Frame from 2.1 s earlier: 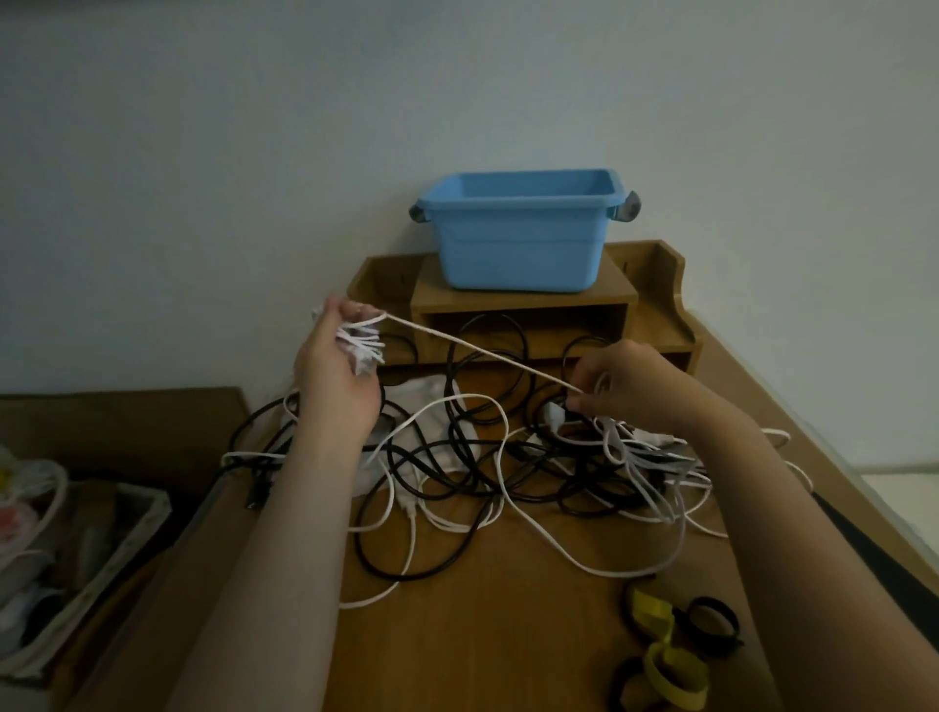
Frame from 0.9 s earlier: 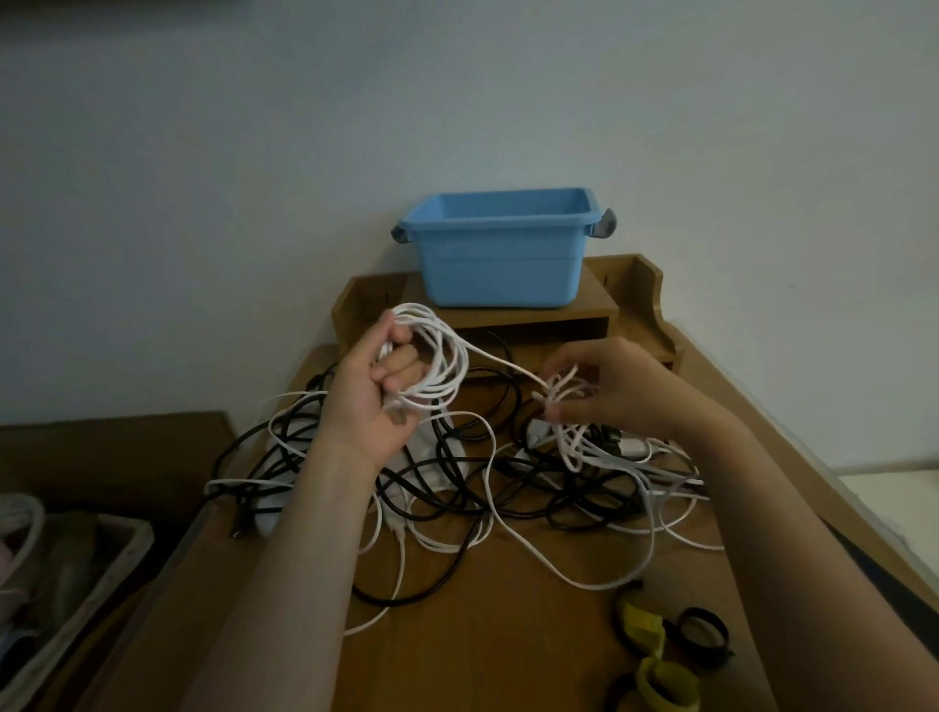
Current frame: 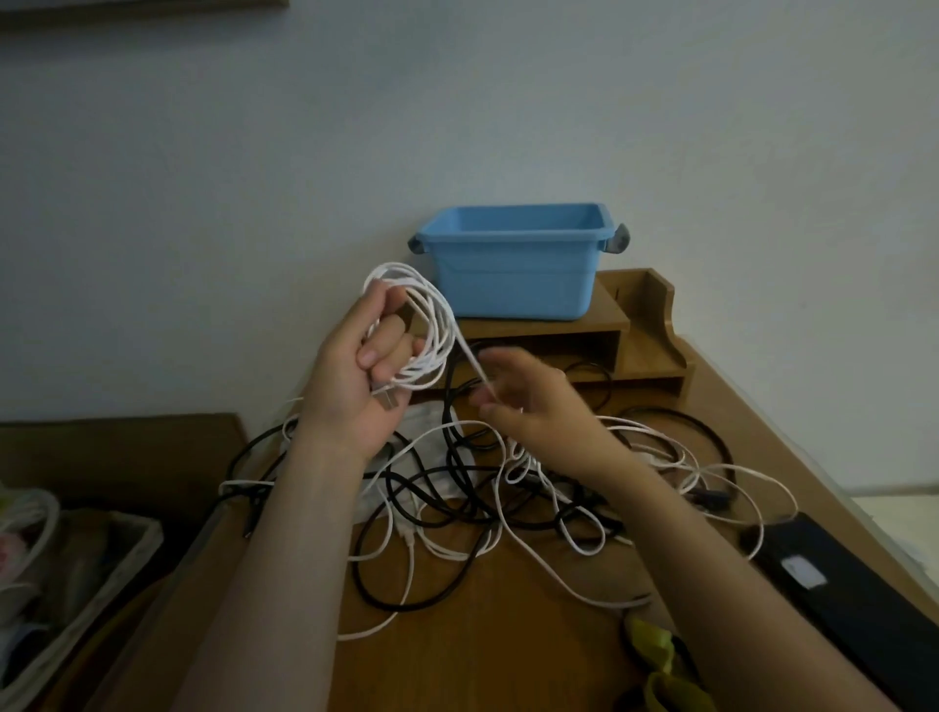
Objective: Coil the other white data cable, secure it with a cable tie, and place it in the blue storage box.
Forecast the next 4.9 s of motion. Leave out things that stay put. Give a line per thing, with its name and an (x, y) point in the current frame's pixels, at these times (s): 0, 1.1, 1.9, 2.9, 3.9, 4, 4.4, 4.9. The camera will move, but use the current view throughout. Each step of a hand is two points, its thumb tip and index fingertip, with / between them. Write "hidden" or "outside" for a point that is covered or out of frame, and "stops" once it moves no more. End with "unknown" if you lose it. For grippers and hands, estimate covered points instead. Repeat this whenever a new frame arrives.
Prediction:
white data cable: (431, 326) (477, 361) (517, 376) (333, 361) (521, 390) (491, 370) (364, 372) (461, 351)
left hand: (379, 288)/(405, 302) (478, 386)/(506, 376) (517, 394)/(518, 409) (303, 328)/(323, 320) (487, 349)/(496, 381) (441, 327)/(453, 359) (332, 347)/(354, 326) (478, 365)/(493, 365)
right hand: (480, 411)/(473, 367) (527, 369)/(518, 391) (530, 391)/(531, 407) (574, 413)/(576, 416) (582, 339)/(582, 354) (573, 360)/(572, 368) (569, 417)/(566, 408) (526, 395)/(523, 401)

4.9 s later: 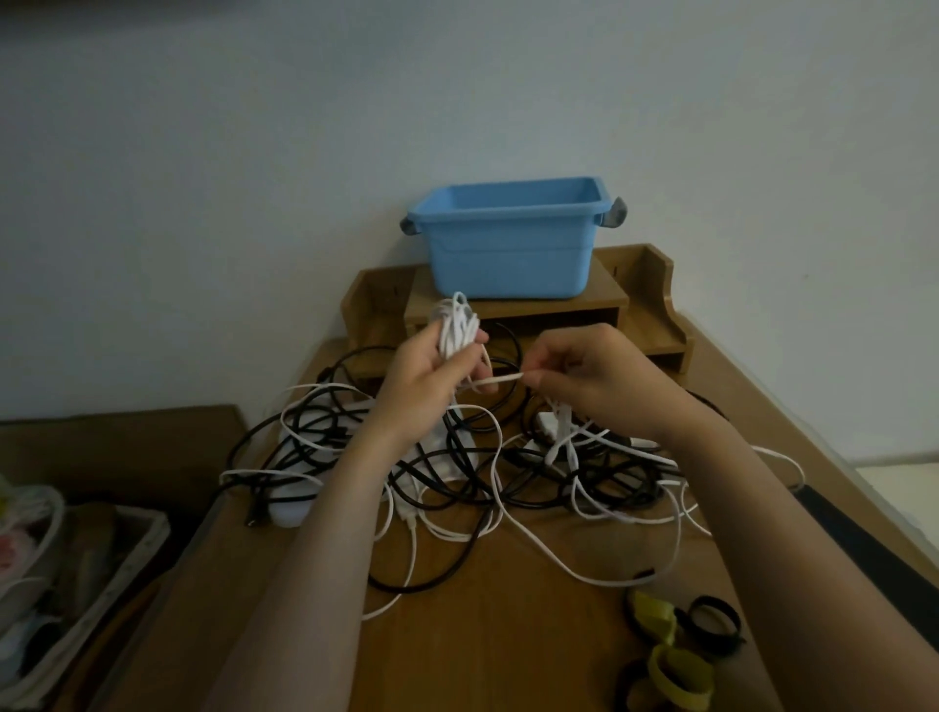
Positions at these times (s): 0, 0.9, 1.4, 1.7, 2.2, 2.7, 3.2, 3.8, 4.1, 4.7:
white data cable: (458, 330) (419, 344) (448, 340) (396, 349) (250, 416) (195, 428) (261, 362) (264, 316) (246, 380) (486, 347)
left hand: (475, 344)/(490, 344) (372, 300)/(373, 327) (394, 285)/(407, 305) (340, 313)/(345, 331) (238, 405)/(236, 401) (164, 404)/(172, 392) (214, 289)/(247, 300) (215, 274)/(231, 276) (241, 364)/(208, 359) (507, 343)/(520, 356)
right hand: (525, 373)/(522, 379) (530, 386)/(518, 343) (485, 428)/(486, 407) (512, 390)/(506, 413) (735, 297)/(719, 315) (821, 312)/(818, 281) (637, 344)/(614, 334) (541, 402)/(547, 404) (595, 342)/(590, 347) (592, 327)/(575, 326)

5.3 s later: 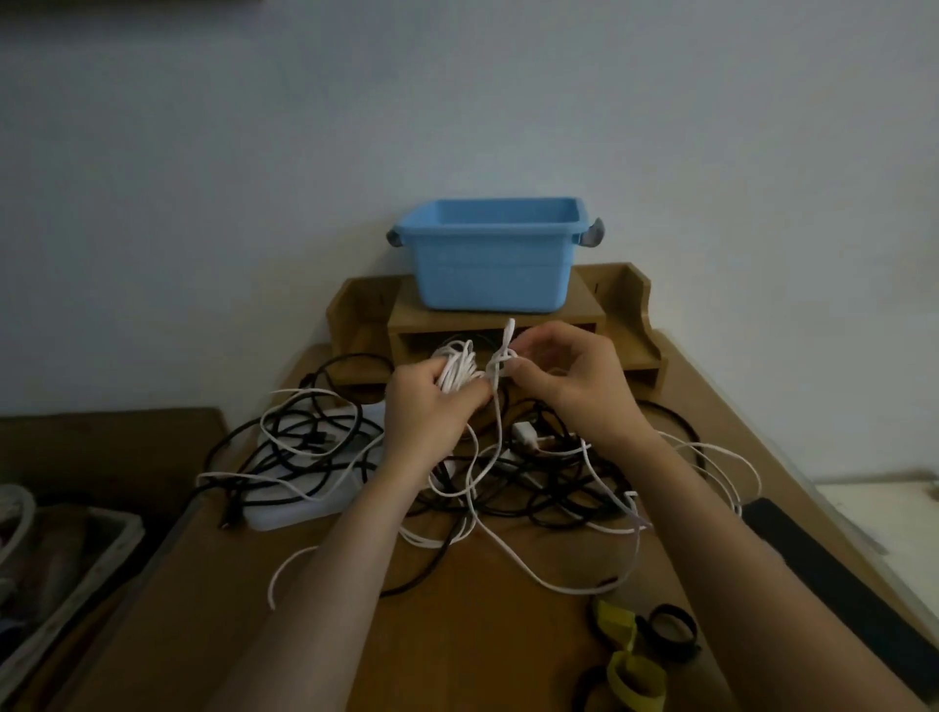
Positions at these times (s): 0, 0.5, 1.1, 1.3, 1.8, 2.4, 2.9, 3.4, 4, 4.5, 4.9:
white data cable: (459, 367) (460, 361) (486, 372) (474, 361) (486, 373) (478, 364) (481, 373) (461, 399) (420, 387) (454, 381) (469, 376)
left hand: (495, 379)/(485, 388) (484, 375)/(467, 394) (501, 381)/(485, 400) (491, 365)/(487, 387) (503, 381)/(506, 383) (493, 372)/(500, 371) (503, 391)/(503, 392) (466, 394)/(457, 417) (413, 347)/(410, 363) (445, 330)/(453, 368) (478, 340)/(484, 361)
right hand: (512, 358)/(512, 350) (566, 332)/(565, 324) (519, 398)/(522, 400) (523, 378)/(520, 390) (520, 384)/(529, 406) (516, 366)/(508, 380) (516, 363)/(514, 382) (549, 369)/(564, 371) (575, 355)/(594, 363) (532, 339)/(519, 346) (504, 346)/(490, 368)

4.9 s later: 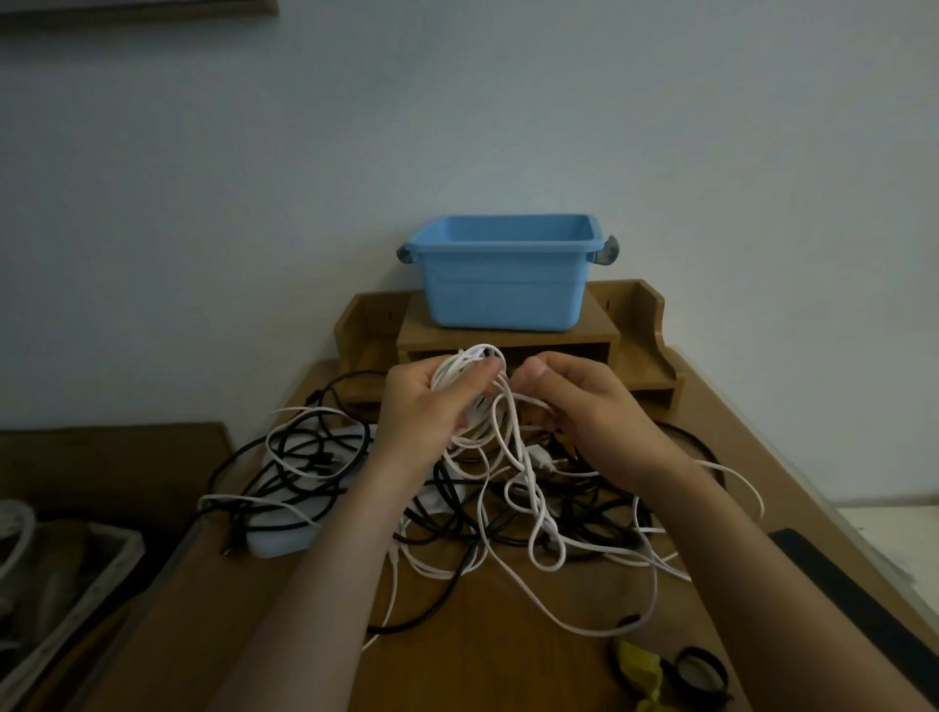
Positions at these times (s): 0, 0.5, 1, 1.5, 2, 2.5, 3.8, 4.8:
white data cable: (483, 396) (475, 389) (459, 391) (438, 386) (482, 407) (447, 408) (491, 440) (543, 401)
left hand: (493, 358)/(499, 381) (490, 352)/(497, 382) (464, 344)/(472, 368) (440, 343)/(448, 364) (521, 403)/(504, 415) (473, 417)/(449, 438) (481, 388)/(490, 440) (472, 396)/(488, 395)
right hand: (521, 366)/(505, 388) (508, 410)/(508, 380) (520, 393)/(512, 392) (550, 370)/(528, 373) (521, 379)/(505, 382) (565, 371)/(561, 371) (488, 433)/(508, 432) (545, 378)/(528, 382)

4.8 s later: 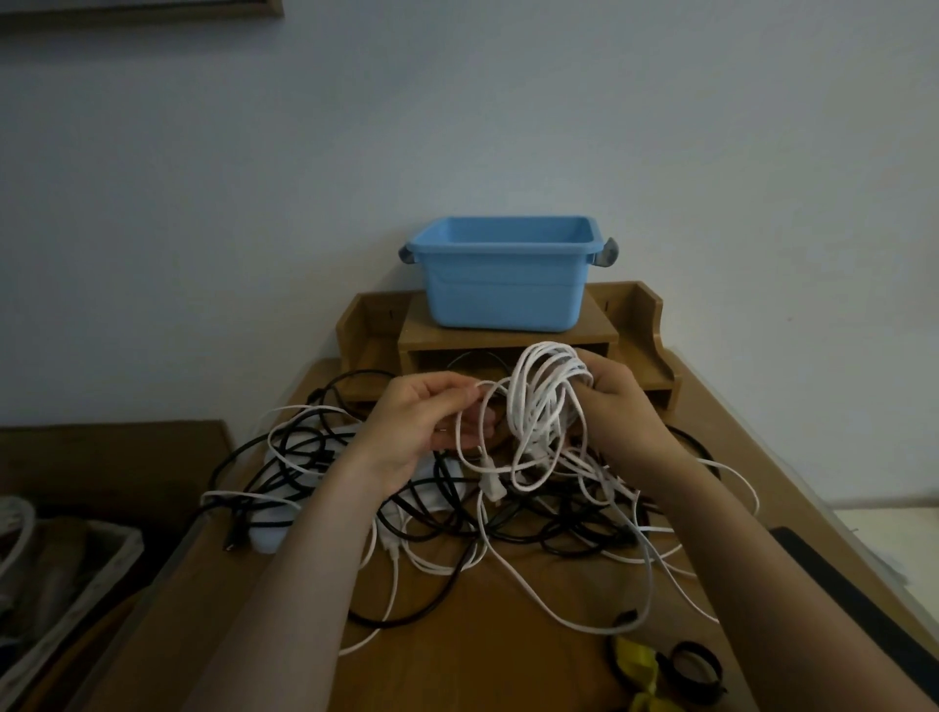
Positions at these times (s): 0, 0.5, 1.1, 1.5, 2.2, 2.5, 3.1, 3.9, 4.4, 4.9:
white data cable: (543, 399) (497, 438) (579, 356) (525, 385) (471, 381) (523, 441) (458, 404) (394, 352) (432, 382) (434, 380)
left hand: (473, 394)/(489, 393) (490, 384)/(497, 381) (506, 360)/(503, 336) (519, 379)/(523, 396) (479, 360)/(497, 378) (513, 379)/(515, 441) (424, 355)/(387, 395) (435, 374)/(449, 367) (427, 362)/(422, 396) (421, 348)/(427, 378)
right hand: (545, 376)/(528, 380) (501, 431)/(506, 422) (605, 331)/(578, 327) (529, 373)/(521, 366) (530, 396)/(505, 407) (528, 365)/(532, 368) (563, 376)/(572, 382) (534, 405)/(525, 409) (588, 356)/(581, 364) (503, 410)/(501, 406)

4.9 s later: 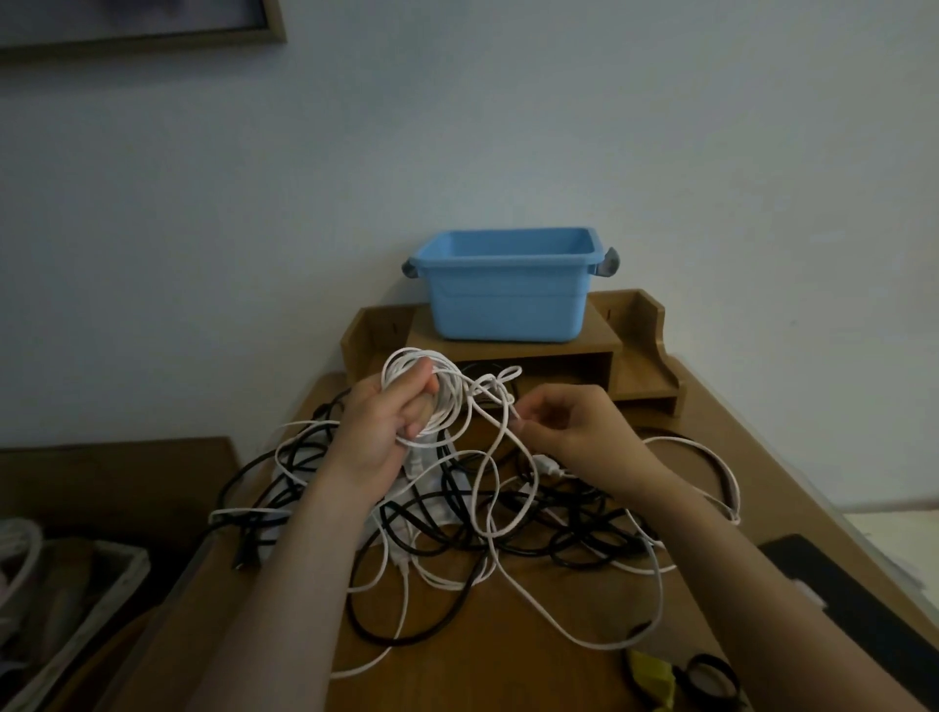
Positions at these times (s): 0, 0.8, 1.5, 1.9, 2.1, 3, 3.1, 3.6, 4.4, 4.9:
white data cable: (442, 393) (363, 395) (448, 393) (425, 400) (436, 394) (487, 387) (485, 387) (495, 403) (492, 390) (428, 393)
left hand: (428, 362)/(434, 392) (344, 371)/(356, 371) (418, 349)/(421, 372) (400, 364)/(406, 383) (414, 357)/(423, 381) (533, 395)/(533, 407) (528, 398)/(522, 396) (495, 406)/(508, 420) (521, 400)/(524, 410) (422, 369)/(411, 383)
right hand: (511, 422)/(508, 418) (707, 356)/(676, 372) (520, 395)/(526, 430) (590, 356)/(592, 406) (563, 388)/(557, 391) (532, 368)/(498, 352) (529, 368)/(494, 352) (555, 370)/(522, 369) (528, 395)/(511, 400) (566, 371)/(556, 390)

